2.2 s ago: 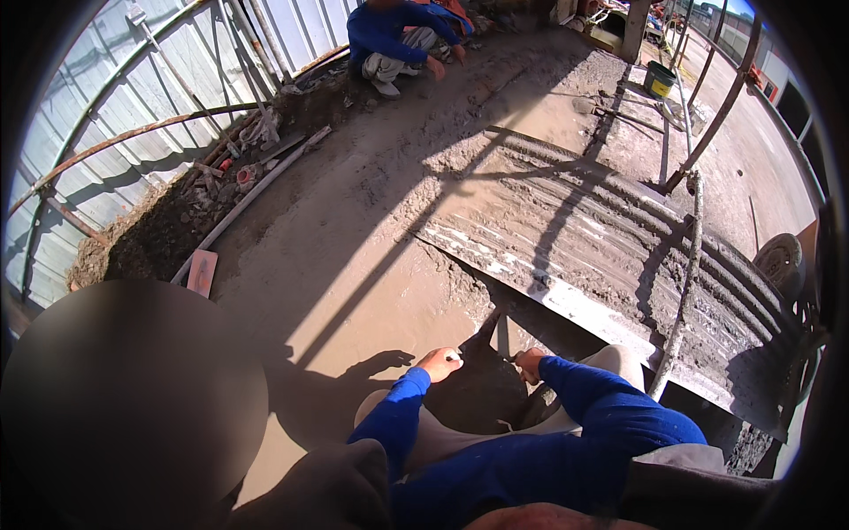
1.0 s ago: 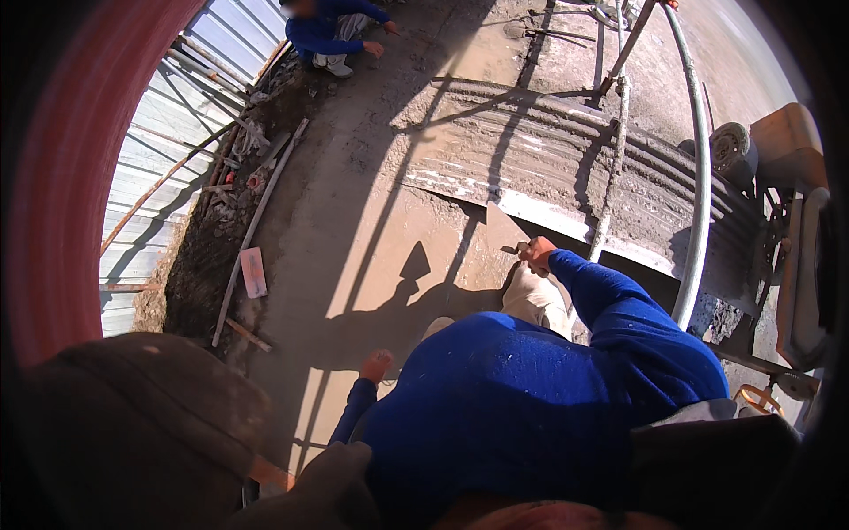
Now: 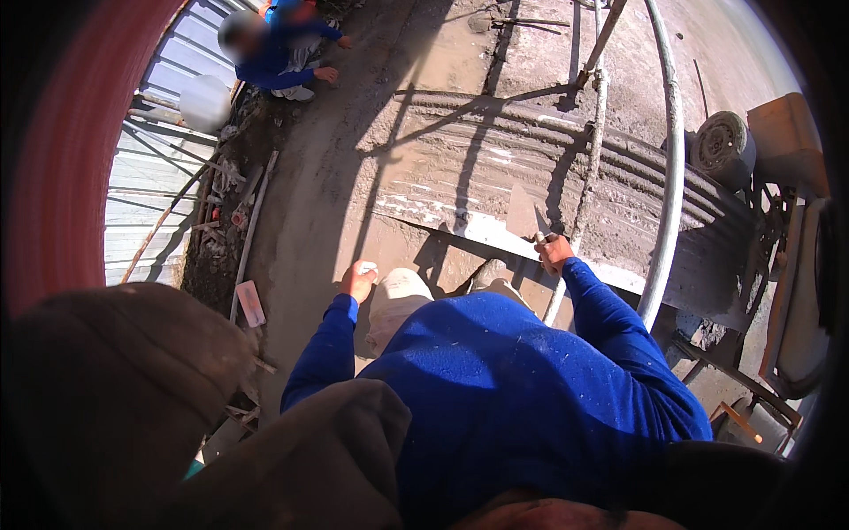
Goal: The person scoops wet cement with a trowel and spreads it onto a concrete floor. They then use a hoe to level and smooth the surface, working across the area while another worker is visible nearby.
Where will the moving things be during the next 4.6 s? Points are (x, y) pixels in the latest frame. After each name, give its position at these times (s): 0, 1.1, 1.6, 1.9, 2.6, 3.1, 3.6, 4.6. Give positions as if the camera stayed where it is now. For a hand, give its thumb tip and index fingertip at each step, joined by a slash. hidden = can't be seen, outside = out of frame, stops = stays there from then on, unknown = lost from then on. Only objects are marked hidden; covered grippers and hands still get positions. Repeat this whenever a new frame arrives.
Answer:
pointed trowel with wooden handle: (528, 216) (538, 63) (454, 100) (430, 108) (438, 77) (448, 22) (438, 23) (460, 31)
left hand: (378, 267)/(378, 264) (558, 103)/(569, 113) (450, 124)/(441, 130) (441, 124)/(431, 134) (464, 86)/(452, 97) (466, 32)/(453, 39) (463, 26)/(452, 31) (484, 30)/(486, 36)
right hand: (539, 248)/(544, 249) (552, 100)/(559, 76) (574, 69)/(577, 67) (614, 58)/(616, 64) (578, 14)/(577, 15) outside outside outside

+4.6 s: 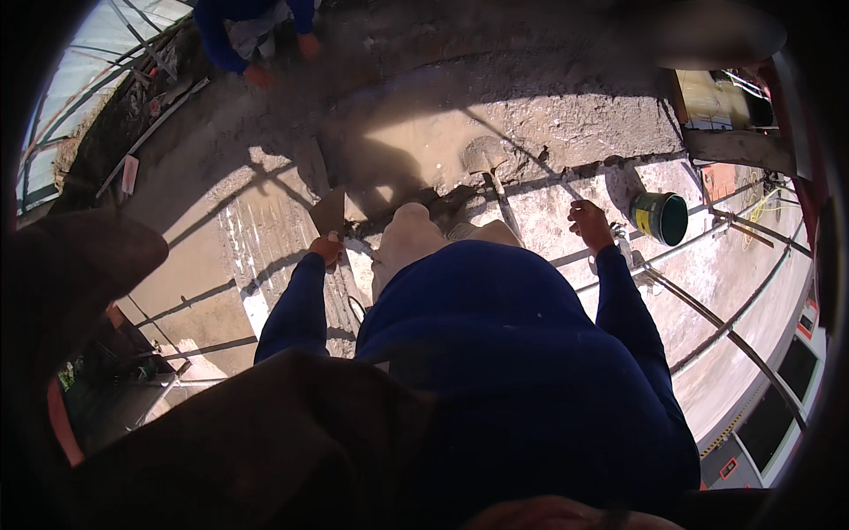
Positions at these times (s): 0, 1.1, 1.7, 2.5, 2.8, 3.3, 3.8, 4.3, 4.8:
pointed trowel with wooden handle: (329, 216) (341, 137) (368, 126) (418, 87) (393, 103) (350, 89) (368, 84) (344, 117) (351, 116)
left hand: (341, 246)/(339, 249) (347, 162)/(343, 167) (372, 153)/(367, 158) (428, 106)/(421, 114) (404, 117)/(403, 124) (363, 107)/(367, 109) (380, 104)/(383, 106) (346, 137)/(344, 139) (355, 130)/(353, 134)
right hand: (570, 211)/(568, 208) (525, 91)/(525, 94) (507, 55)/(508, 59) (476, 87)/(478, 91) (461, 90)/(462, 92) (429, 72)/(429, 72) (412, 82)/(410, 78) (414, 89)/(410, 84) (410, 91)/(406, 87)

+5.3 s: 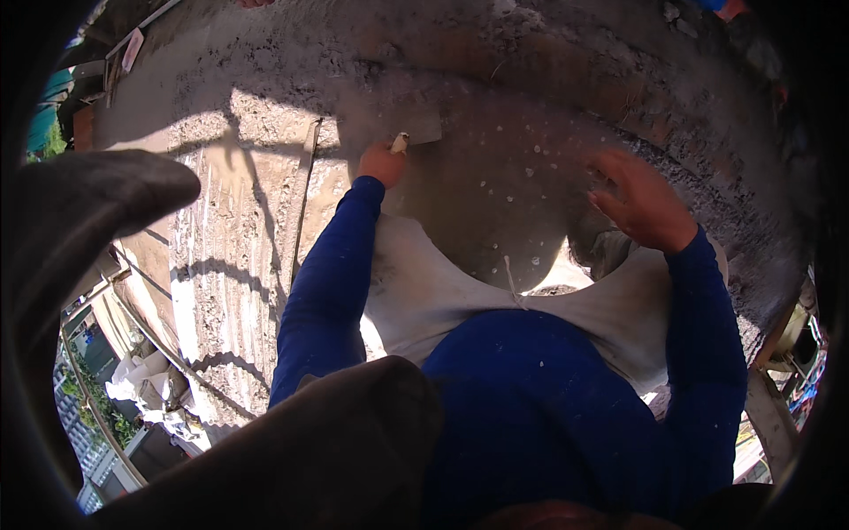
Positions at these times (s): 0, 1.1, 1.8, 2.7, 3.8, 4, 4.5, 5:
pointed trowel with wooden handle: (417, 123) (457, 133) (512, 127) (557, 142) (589, 140) (584, 147) (601, 155) (602, 152)
left hand: (398, 156)/(391, 152) (430, 168)/(425, 159) (493, 156)/(486, 144) (536, 159)/(529, 147) (572, 144)/(563, 148) (559, 150)/(550, 155) (579, 164)/(573, 161) (582, 167)/(581, 153)
right hand: (595, 199)/(592, 166) (582, 220)/(573, 183) (569, 228)/(559, 192) (572, 245)/(565, 210) (582, 251)/(580, 222) (583, 251)/(581, 221) (582, 255)/(584, 227) (592, 257)/(594, 227)

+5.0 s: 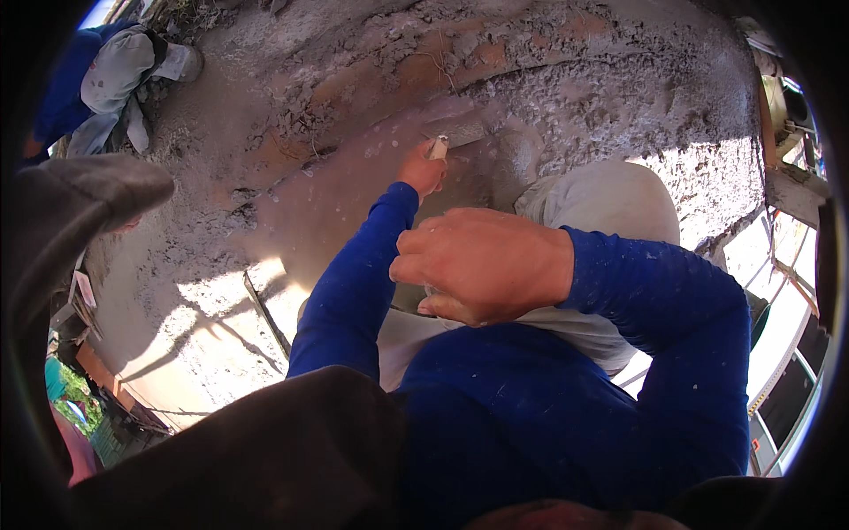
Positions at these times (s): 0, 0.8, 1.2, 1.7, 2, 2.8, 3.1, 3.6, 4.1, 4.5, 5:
pointed trowel with wooden handle: (455, 131) (479, 132) (500, 109) (446, 129) (339, 236) (523, 20) (321, 77) (431, 15) outside (691, 53) (811, 183)
left hand: (445, 163)/(440, 146) (436, 169)/(439, 153) (470, 125)/(469, 114) (394, 164)/(397, 159) (304, 241)/(284, 240) (384, 34)/(393, 24) (201, 127)/(233, 97) (158, 158)/(170, 135) outside outside unknown
right hand: (434, 308)/(420, 279) (424, 300)/(414, 277) (419, 306)/(412, 282) (382, 222)/(376, 203) (399, 94)/(404, 100) (658, 219)/(647, 222) (632, 202)/(615, 208) (694, 208)/(669, 206) (678, 320)/(668, 315) (741, 251)/(726, 247) (771, 283)/(758, 278)

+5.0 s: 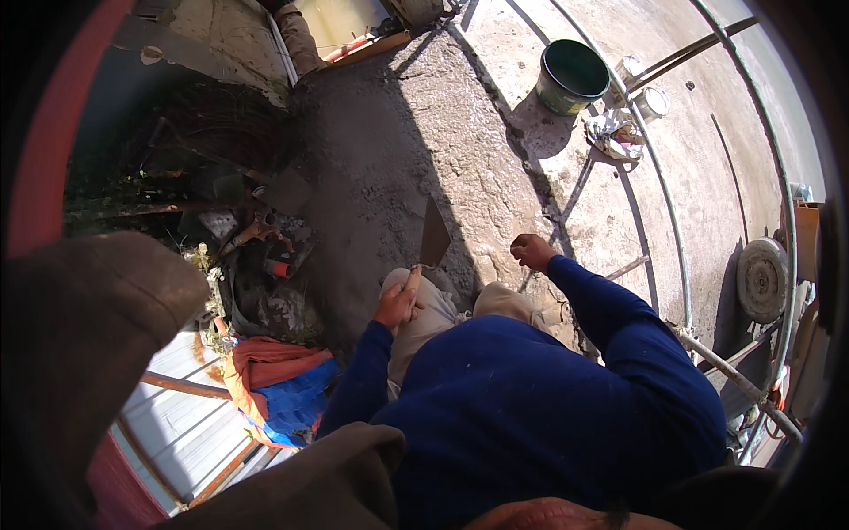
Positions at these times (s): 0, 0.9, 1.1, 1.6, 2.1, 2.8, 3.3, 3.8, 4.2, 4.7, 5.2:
pointed trowel with wooden handle: (432, 240) (478, 227) (481, 237) (503, 299) (520, 313) (523, 281) (526, 269) (507, 279) (524, 269) (473, 221) (472, 226)
left hand: (411, 291)/(414, 291) (425, 235)/(425, 244) (431, 253)/(430, 260) (411, 279)/(413, 278) (411, 284)/(413, 278) (410, 290)/(413, 281) (408, 292)/(410, 285) (411, 290)/(414, 282) (414, 287)/(416, 280) (404, 282)/(408, 275) (416, 282)/(419, 275)
right hand: (509, 251)/(510, 252) (435, 227)/(419, 236) (438, 241)/(429, 245) (475, 308)/(472, 310) (491, 328)/(490, 334) (507, 302)/(512, 306) (523, 273)/(521, 278) (485, 301)/(486, 299) (501, 299)/(507, 299) (458, 241)/(459, 238) (536, 287)/(537, 287)

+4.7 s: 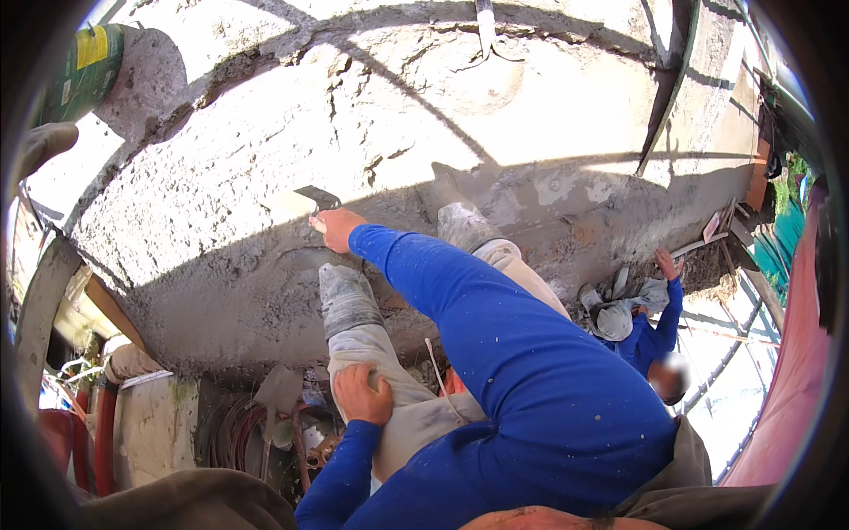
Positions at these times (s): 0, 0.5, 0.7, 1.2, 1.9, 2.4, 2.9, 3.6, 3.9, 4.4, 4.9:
short shovel (hoe) with worn handle: (486, 26) (486, 26) (491, 24) (477, 24) (439, 153) (505, 190) (444, 213) (467, 231) (489, 250) (406, 288) (405, 296)
left hand: (381, 380)/(372, 370) (383, 369)/(373, 359) (384, 366)/(374, 355) (375, 363)/(364, 350) (112, 437)/(59, 318) (392, 385)/(377, 320) (411, 357)/(387, 309) (413, 354)/(393, 300) (434, 368)/(417, 321) (381, 435)/(357, 394) (398, 398)/(378, 357)
right hand: (327, 235)/(322, 225) (438, 97)/(438, 91) (478, 48)/(476, 45) outside (432, 158)/(423, 136) (448, 193)/(432, 185) (436, 204)/(424, 194) (461, 203)/(449, 190) (470, 236)/(459, 224) (399, 271)/(386, 263) (428, 252)/(415, 246)

